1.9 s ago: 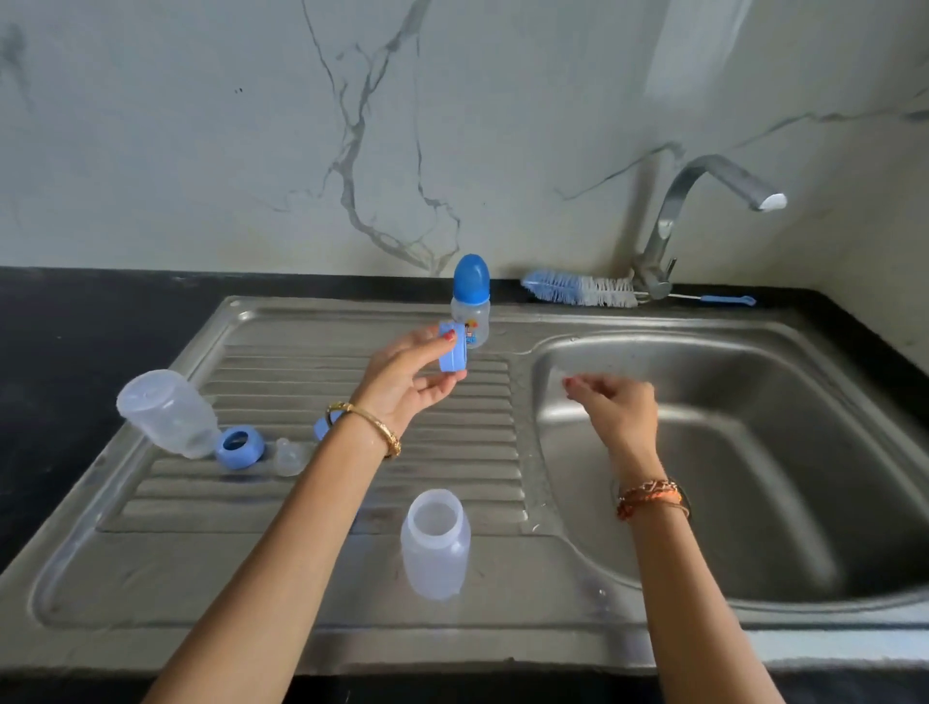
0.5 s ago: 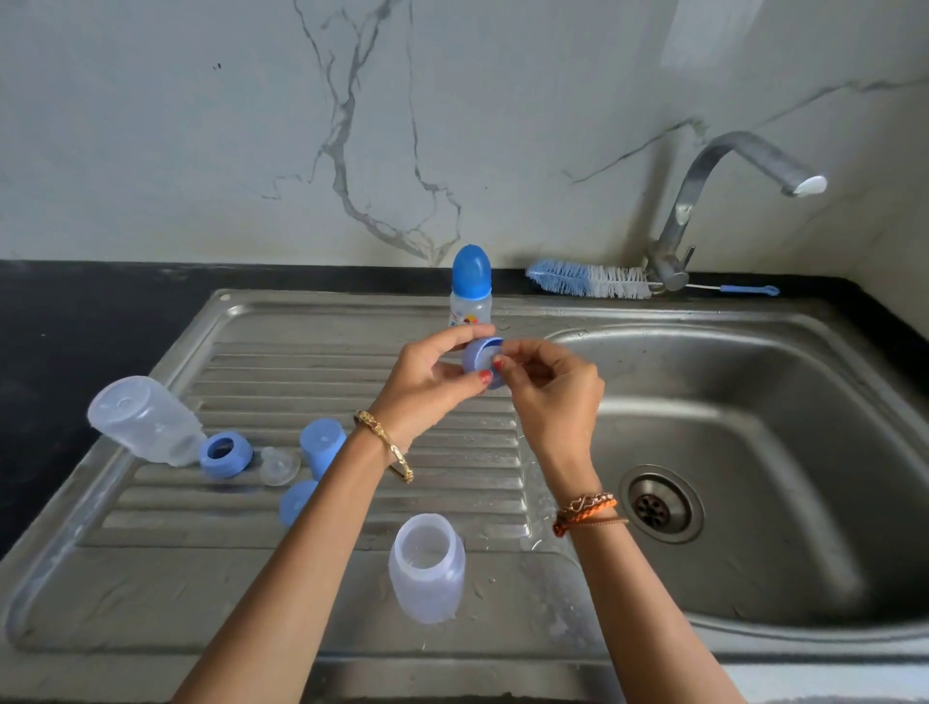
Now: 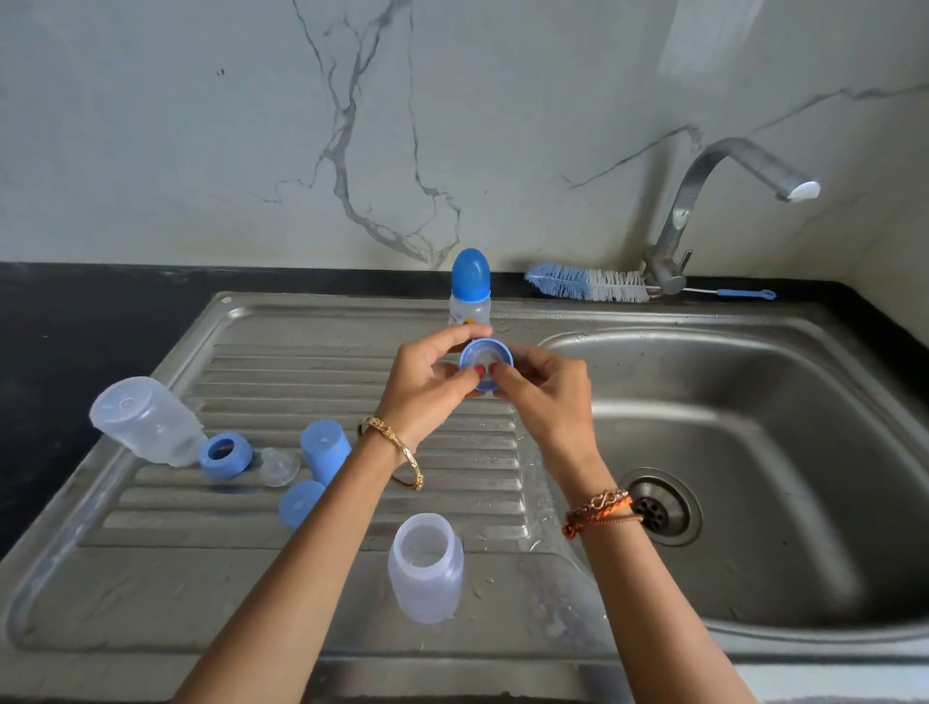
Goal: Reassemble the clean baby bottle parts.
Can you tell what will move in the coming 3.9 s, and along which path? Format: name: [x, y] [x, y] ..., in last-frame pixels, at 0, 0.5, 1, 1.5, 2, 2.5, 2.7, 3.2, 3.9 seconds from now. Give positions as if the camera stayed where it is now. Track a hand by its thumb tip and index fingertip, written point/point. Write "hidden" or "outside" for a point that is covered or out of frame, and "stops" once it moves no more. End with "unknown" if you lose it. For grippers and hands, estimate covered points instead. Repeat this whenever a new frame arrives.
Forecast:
left hand: [480, 371]/[495, 330] [483, 358]/[496, 320] [473, 362]/[485, 333] [491, 359]/[507, 337] [462, 356]/[480, 335] [478, 363]/[489, 333] [471, 358]/[481, 329] [476, 362]/[495, 336] [475, 350]/[492, 322]
right hand: [492, 364]/[482, 349] [490, 362]/[479, 350] [498, 386]/[483, 356] [525, 383]/[503, 371] [488, 382]/[473, 378] [487, 381]/[474, 374] [499, 361]/[480, 345] [499, 360]/[489, 357] [502, 368]/[490, 357]

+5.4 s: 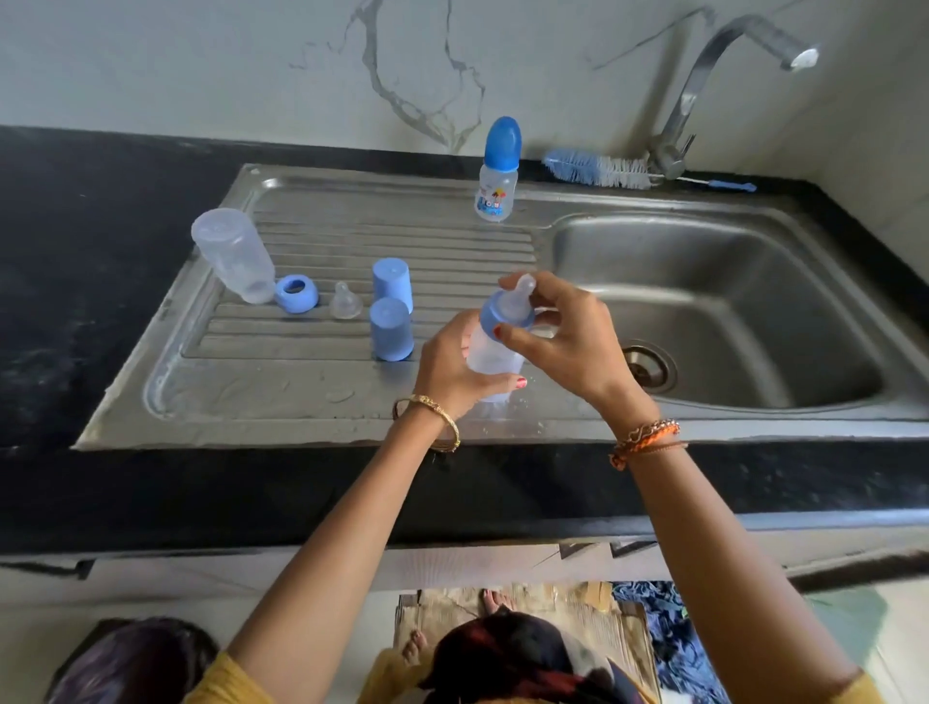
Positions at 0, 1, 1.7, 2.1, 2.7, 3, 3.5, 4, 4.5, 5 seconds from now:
blue screw ring: [507, 315] [504, 320] [504, 319] [505, 318] [503, 322] [504, 321] [503, 322] [516, 308] [577, 281] [589, 270]
clear silicone nipple: [518, 295] [509, 298] [509, 297] [509, 297] [506, 299] [506, 298] [506, 299] [522, 285] [595, 258] [608, 245]
clear plastic baby bottle: [492, 357] [492, 358] [491, 359] [493, 357] [494, 360] [493, 360] [498, 360] [506, 346] [551, 325] [563, 302]
left hand: [527, 378]/[499, 326] [524, 379]/[498, 327] [519, 379]/[495, 331] [523, 379]/[494, 334] [531, 377]/[499, 327] [527, 379]/[498, 325] [531, 380]/[507, 335] [543, 369]/[522, 315] [584, 346]/[571, 302] [606, 326]/[587, 282]
right hand: [494, 324]/[499, 281] [471, 336]/[519, 305] [487, 335]/[508, 260] [474, 332]/[513, 254] [490, 347]/[511, 258] [476, 343]/[499, 260] [493, 330]/[504, 264] [504, 331]/[498, 265] [544, 294]/[546, 200] [557, 242]/[566, 185]

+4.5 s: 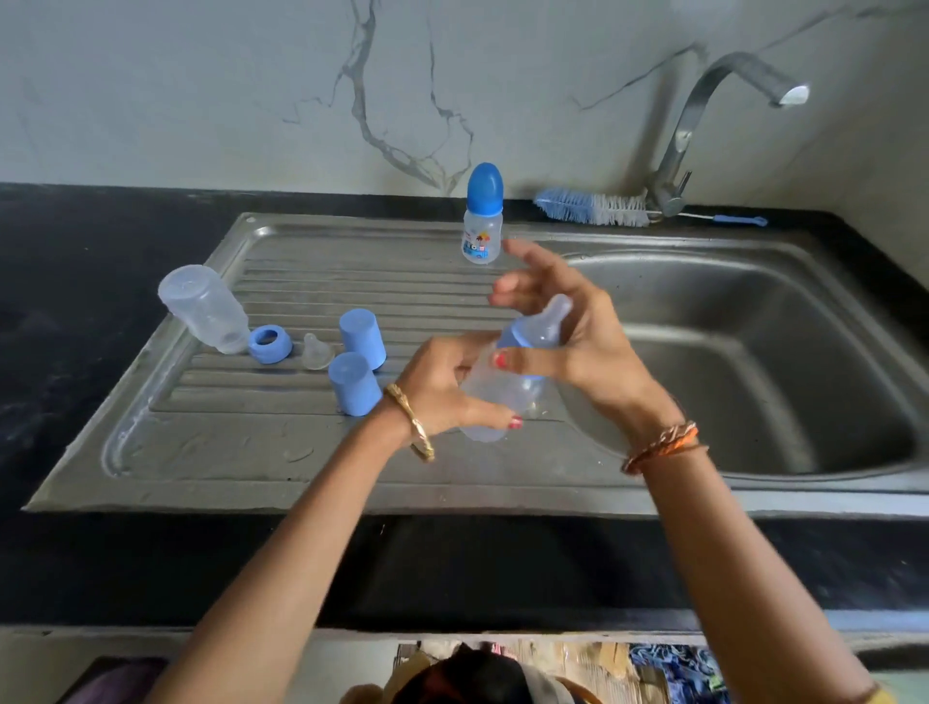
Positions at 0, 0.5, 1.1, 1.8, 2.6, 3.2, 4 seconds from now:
blue screw ring: [528, 344] [546, 329] [500, 345] [279, 389] [429, 348] [499, 293] [519, 315]
clear silicone nipple: [547, 319] [565, 303] [509, 320] [262, 357] [424, 317] [500, 268] hidden
clear plastic baby bottle: [501, 390] [521, 362] [482, 385] [304, 435] [434, 396] [496, 328] [483, 327]
light blue bottle cap: [354, 383] [354, 383] [354, 383] [354, 388] [523, 350] [591, 312] [560, 303]
left hand: [536, 415]/[528, 363] [570, 388]/[549, 340] [522, 402]/[501, 346] [344, 427]/[304, 403] [471, 395]/[442, 364] [528, 335]/[503, 298] [488, 337]/[488, 287]
right hand: [489, 360]/[497, 257] [511, 300]/[517, 241] [498, 301]/[495, 279] [379, 400]/[331, 356] [518, 349]/[523, 317] [591, 298]/[602, 294] [573, 299]/[572, 284]

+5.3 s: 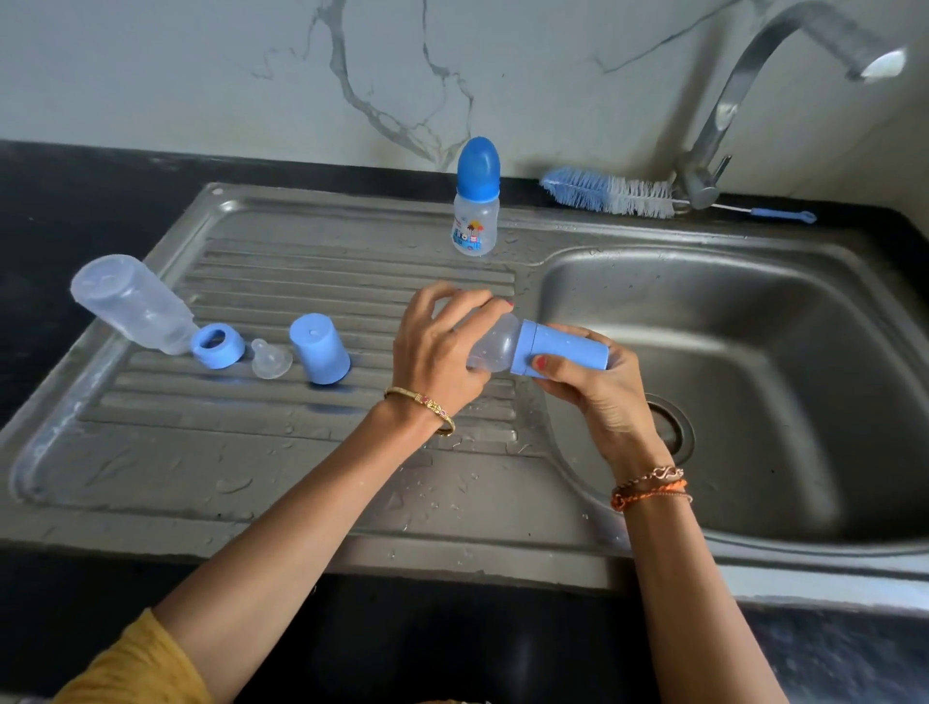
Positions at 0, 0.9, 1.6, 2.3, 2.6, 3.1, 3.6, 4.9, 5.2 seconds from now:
blue screw ring: [524, 348] [465, 232] [441, 223] [410, 190] [407, 184] stops
clear plastic baby bottle: [486, 340] [459, 295] [437, 253] [412, 221] stops
light blue bottle cap: [569, 354] [470, 176] [443, 187] [407, 153] [404, 147] [400, 141] stops
clear plastic baby bottle: [133, 303] [133, 303] [133, 303] [133, 303] [133, 303] [133, 303] [133, 303] [300, 181] [588, 315]
left hand: [474, 341]/[507, 297] [474, 268]/[476, 246] [443, 250]/[415, 198] [410, 215]/[386, 176] [408, 209]/[383, 171] [402, 207]/[373, 180] [144, 276]/[119, 257] [175, 194]/[221, 191] [391, 344]/[402, 323]
right hand: [533, 365]/[538, 333] [488, 290]/[492, 225] [432, 259]/[453, 209] [416, 239]/[423, 208] [411, 231]/[420, 209] [447, 249]/[436, 238] [308, 276]/[306, 253] [307, 132]/[324, 132] [563, 281]/[605, 306]

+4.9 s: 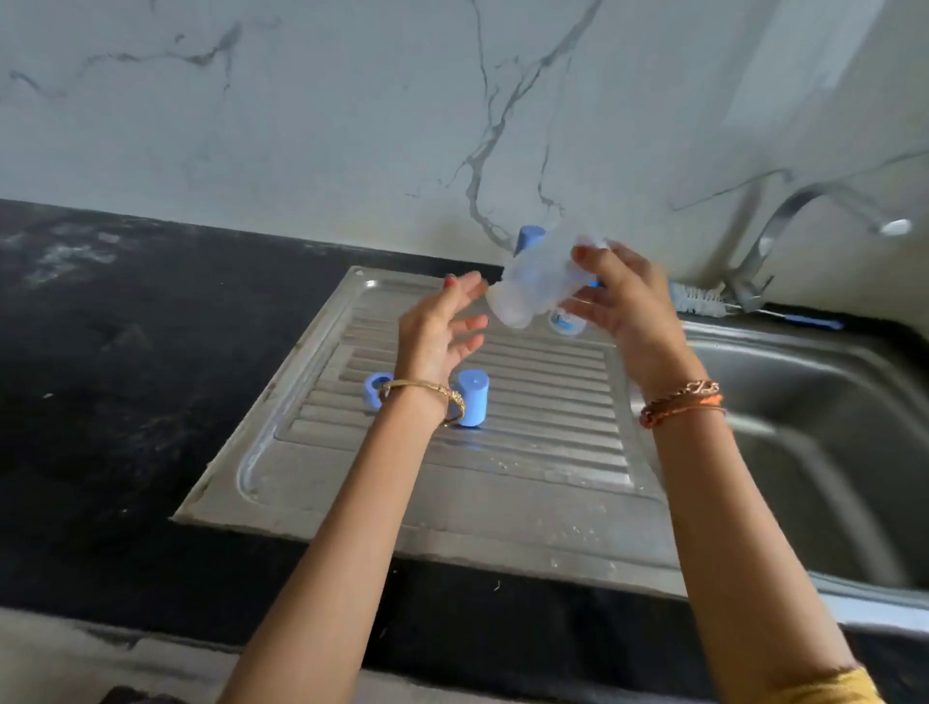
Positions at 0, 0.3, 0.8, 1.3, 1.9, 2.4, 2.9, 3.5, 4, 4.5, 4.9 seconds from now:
clear plastic baby bottle: [546, 274] [707, 381] [529, 453] [479, 471] stops
blue screw ring: [377, 389] [377, 389] [377, 389] [377, 389] [377, 389] [392, 387] [562, 296] [446, 352] [382, 346] [398, 345] [439, 330]
clear silicone nipple: [427, 402] [427, 402] [427, 402] [427, 402] [427, 402] [427, 402] [427, 402] [428, 400] [429, 398] [474, 312] [577, 386]
left hand: [457, 276]/[482, 276] [577, 387]/[577, 374] [523, 461]/[516, 407] [490, 478]/[479, 425] [379, 419]/[377, 406] [375, 399]/[375, 386] [407, 373]/[397, 365] [425, 333]/[452, 345] [371, 329]/[380, 334] [387, 327]/[395, 335] [428, 314]/[436, 315]
right hand: [573, 249]/[567, 247] [695, 353]/[715, 376] [507, 516]/[529, 462] [472, 517]/[483, 466] [402, 387]/[382, 356] [390, 393]/[363, 377] [555, 300]/[555, 287] [449, 370]/[435, 326] [415, 402]/[412, 373] [467, 311]/[463, 306] [574, 384]/[579, 372]

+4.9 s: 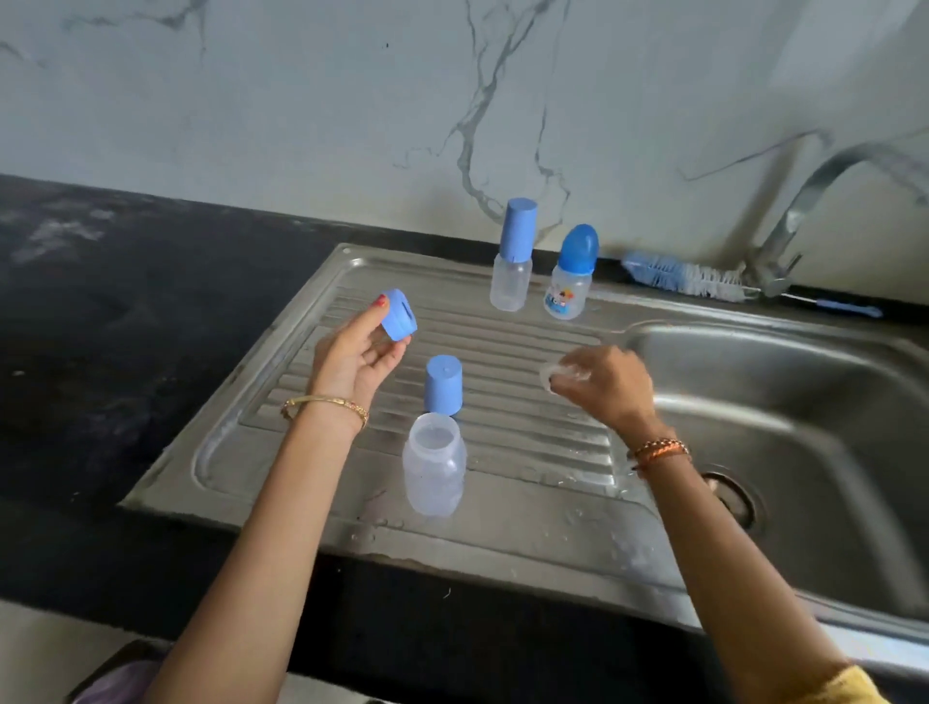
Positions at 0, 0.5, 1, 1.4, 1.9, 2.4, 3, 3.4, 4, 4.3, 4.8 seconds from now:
blue screw ring: [396, 315] [631, 418] [627, 415] [639, 375] [679, 387] [663, 390] [677, 389] [679, 403] [677, 400] [682, 405] [676, 411]
clear silicone nipple: [560, 376] [695, 398] [712, 404] [682, 394] [672, 389] [659, 391] [672, 393] [674, 404] [672, 401] [678, 407] [673, 411]
left hand: [383, 297]/[393, 299] [672, 441]/[647, 392] [610, 394]/[622, 386] [626, 369]/[633, 355] [653, 379]/[672, 364] [642, 391]/[654, 359] [671, 385]/[668, 360] [664, 388]/[660, 379] [659, 399]/[662, 366] [674, 396]/[670, 376] [663, 397]/[665, 384]
right hand: [555, 374]/[563, 361] [703, 378]/[694, 372] [713, 392]/[700, 375] [686, 385]/[685, 377] [676, 380]/[694, 375] [669, 393]/[663, 376] [677, 389]/[658, 370] [672, 395]/[671, 383] [672, 409]/[658, 383] [675, 412]/[657, 389] [669, 406]/[655, 395]

